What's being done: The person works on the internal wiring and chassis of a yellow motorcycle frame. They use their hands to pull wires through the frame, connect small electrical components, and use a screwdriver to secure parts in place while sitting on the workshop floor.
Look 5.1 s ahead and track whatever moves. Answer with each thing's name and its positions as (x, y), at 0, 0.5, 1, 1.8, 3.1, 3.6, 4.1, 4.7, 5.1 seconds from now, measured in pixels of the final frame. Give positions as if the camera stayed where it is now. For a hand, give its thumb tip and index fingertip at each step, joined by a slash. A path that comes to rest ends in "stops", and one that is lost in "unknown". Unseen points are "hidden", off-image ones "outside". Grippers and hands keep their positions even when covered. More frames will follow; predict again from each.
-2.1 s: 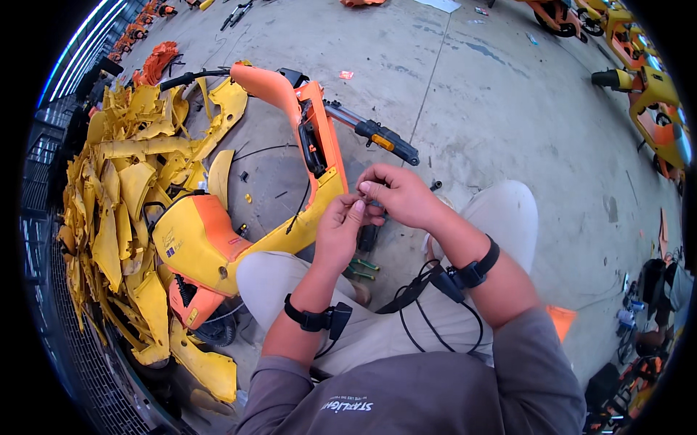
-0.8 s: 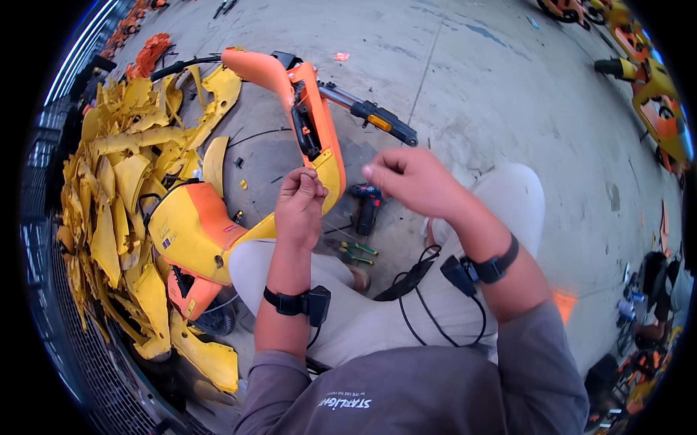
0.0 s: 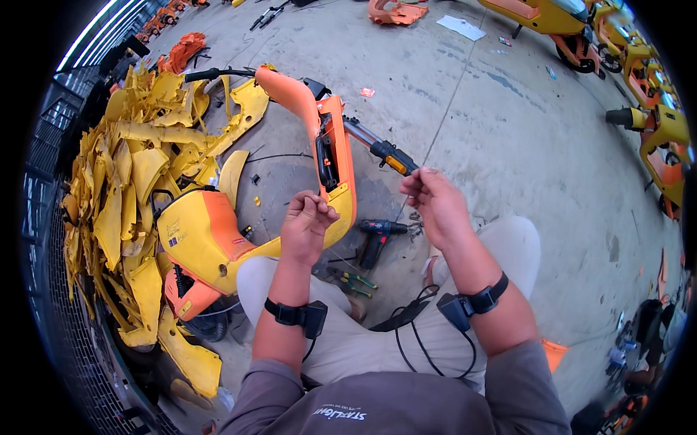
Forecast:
small thin wire piece: (317, 198) (291, 206) (293, 210) (290, 202) (304, 205) (307, 205) (303, 204) (297, 202) (295, 201)
left hand: (308, 199)/(314, 200) (286, 207)/(293, 208) (289, 212)/(296, 212) (285, 203)/(290, 202) (300, 204)/(305, 205) (304, 207)/(307, 206) (298, 205)/(303, 203) (293, 204)/(299, 202) (291, 204)/(298, 202)
right hand: (426, 169)/(415, 175) (457, 154)/(448, 157) (423, 161)/(415, 164) (440, 157)/(431, 160) (448, 151)/(434, 156) (447, 153)/(436, 156) (450, 153)/(442, 155) (439, 159)/(435, 163) (434, 162)/(433, 164)

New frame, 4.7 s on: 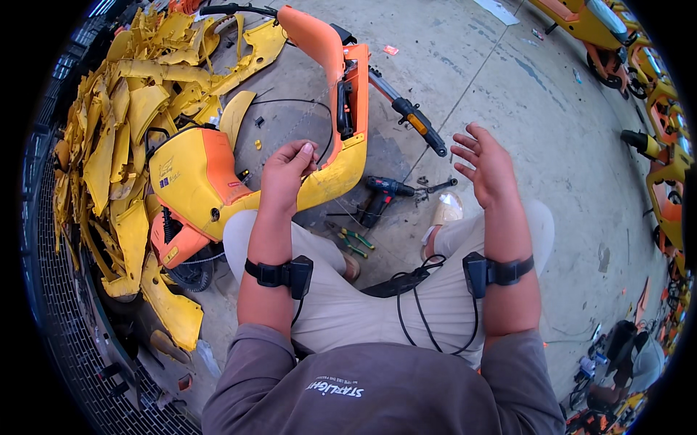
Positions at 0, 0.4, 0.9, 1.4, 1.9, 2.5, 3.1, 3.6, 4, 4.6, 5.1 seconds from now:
small thin wire piece: (313, 145) (310, 143) (294, 137) (262, 141) (289, 143) (345, 185) (308, 151) (303, 141) (311, 143) hidden hidden
left hand: (308, 146)/(315, 145) (306, 146)/(313, 145) (292, 142)/(298, 141) (265, 146)/(267, 143) (290, 149)/(295, 148) (342, 190)/(345, 188) (307, 155)/(309, 154) (302, 145)/(303, 143) (307, 150)/(309, 144) (278, 138)/(281, 134) (342, 152)/(349, 149)
right hand: (475, 126)/(466, 129) (468, 128)/(462, 130) (491, 121)/(469, 128) (482, 121)/(461, 128) (397, 158)/(394, 165) (414, 144)/(412, 152) (459, 137)/(449, 142) (471, 131)/(479, 133) (391, 162)/(389, 151) (536, 132)/(535, 123) (444, 129)/(438, 125)

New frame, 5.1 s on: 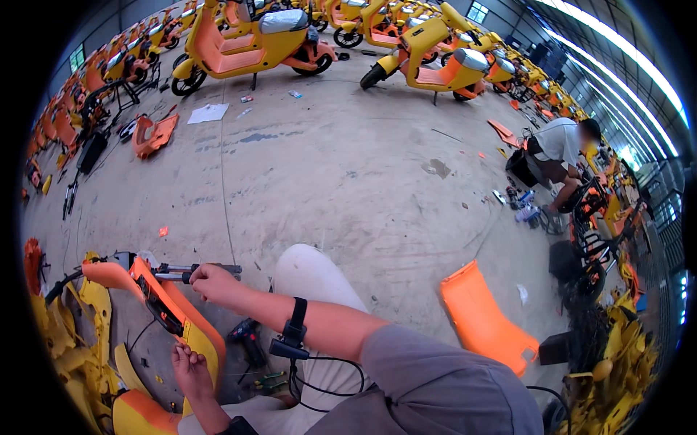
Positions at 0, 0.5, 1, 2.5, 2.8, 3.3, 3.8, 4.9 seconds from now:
left hand: (177, 349)/(178, 344) (173, 352)/(176, 352) (156, 358)/(158, 353) (165, 348)/(163, 344) (172, 347)/(173, 345) (171, 355)/(175, 353) (169, 352)/(172, 348) (169, 347)/(173, 346)
right hand: (195, 283)/(193, 283) (193, 283)/(194, 297) (201, 282)/(199, 286) (207, 288)/(204, 292) (206, 292)/(203, 296) (204, 294)/(202, 297) (206, 293)/(204, 296) (197, 305)/(197, 305)

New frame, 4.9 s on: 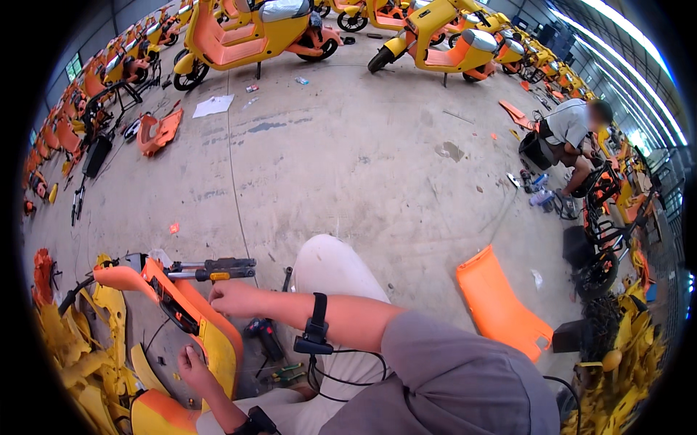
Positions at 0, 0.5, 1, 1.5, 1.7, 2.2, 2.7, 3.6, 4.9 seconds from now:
right hand: (214, 304)/(213, 304) (223, 299)/(225, 296) (230, 298)/(232, 295) (231, 302)/(230, 298) (235, 302)/(235, 300) (236, 310)/(236, 306) (229, 313)/(230, 306) (234, 317)/(233, 311) (236, 320)/(234, 314)

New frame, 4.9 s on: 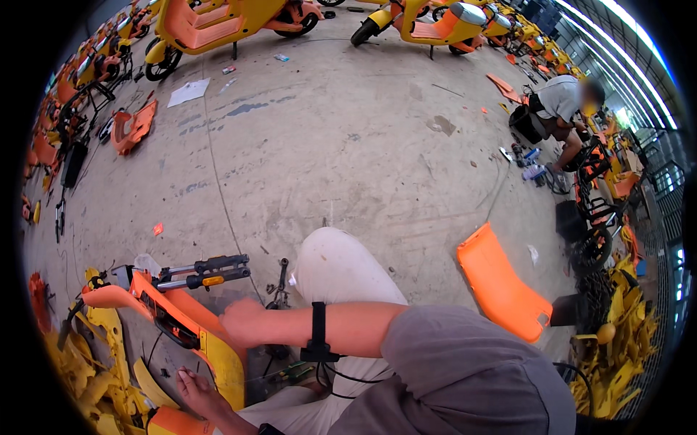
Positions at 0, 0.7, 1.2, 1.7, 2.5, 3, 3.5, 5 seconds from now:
small thin wire piece: hidden (206, 361) (197, 364) (192, 369) hidden hidden (206, 353) (201, 348)
left hand: (179, 373)/(184, 367) (204, 363)/(207, 361) (194, 367)/(198, 366) (193, 372)/(195, 371) (185, 372)/(189, 369) (190, 371)/(191, 366) (193, 358)/(195, 354) (205, 355)/(203, 350)
right hand: (239, 332)/(236, 325) (219, 333)/(223, 325) (213, 253)/(198, 284) (225, 328)/(221, 325) (211, 352)/(220, 361) (202, 326)/(213, 342) (210, 341)/(214, 334) (201, 340)/(195, 336)

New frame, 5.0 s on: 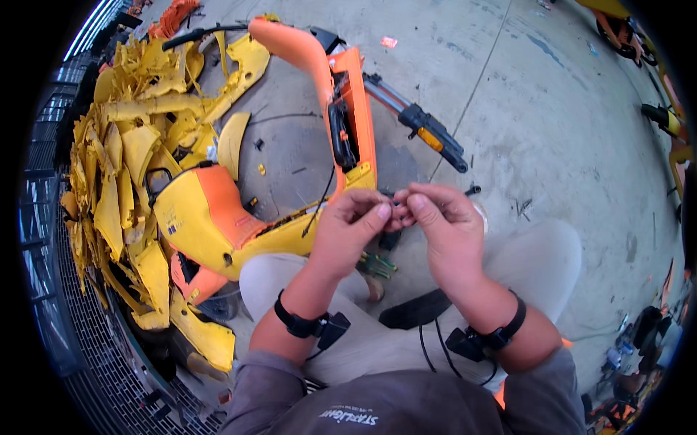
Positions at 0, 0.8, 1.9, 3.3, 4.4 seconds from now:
small thin wire piece: (394, 203) (380, 220) (374, 203) (374, 199) (395, 201)
left hand: (382, 210)/(384, 202) (384, 227)/(381, 202) (348, 198)/(350, 191) unknown
right hand: (416, 202)/(410, 189) (392, 213)/(385, 211) (404, 200)/(398, 196) (401, 202)/(408, 193) (411, 191)/(420, 183)

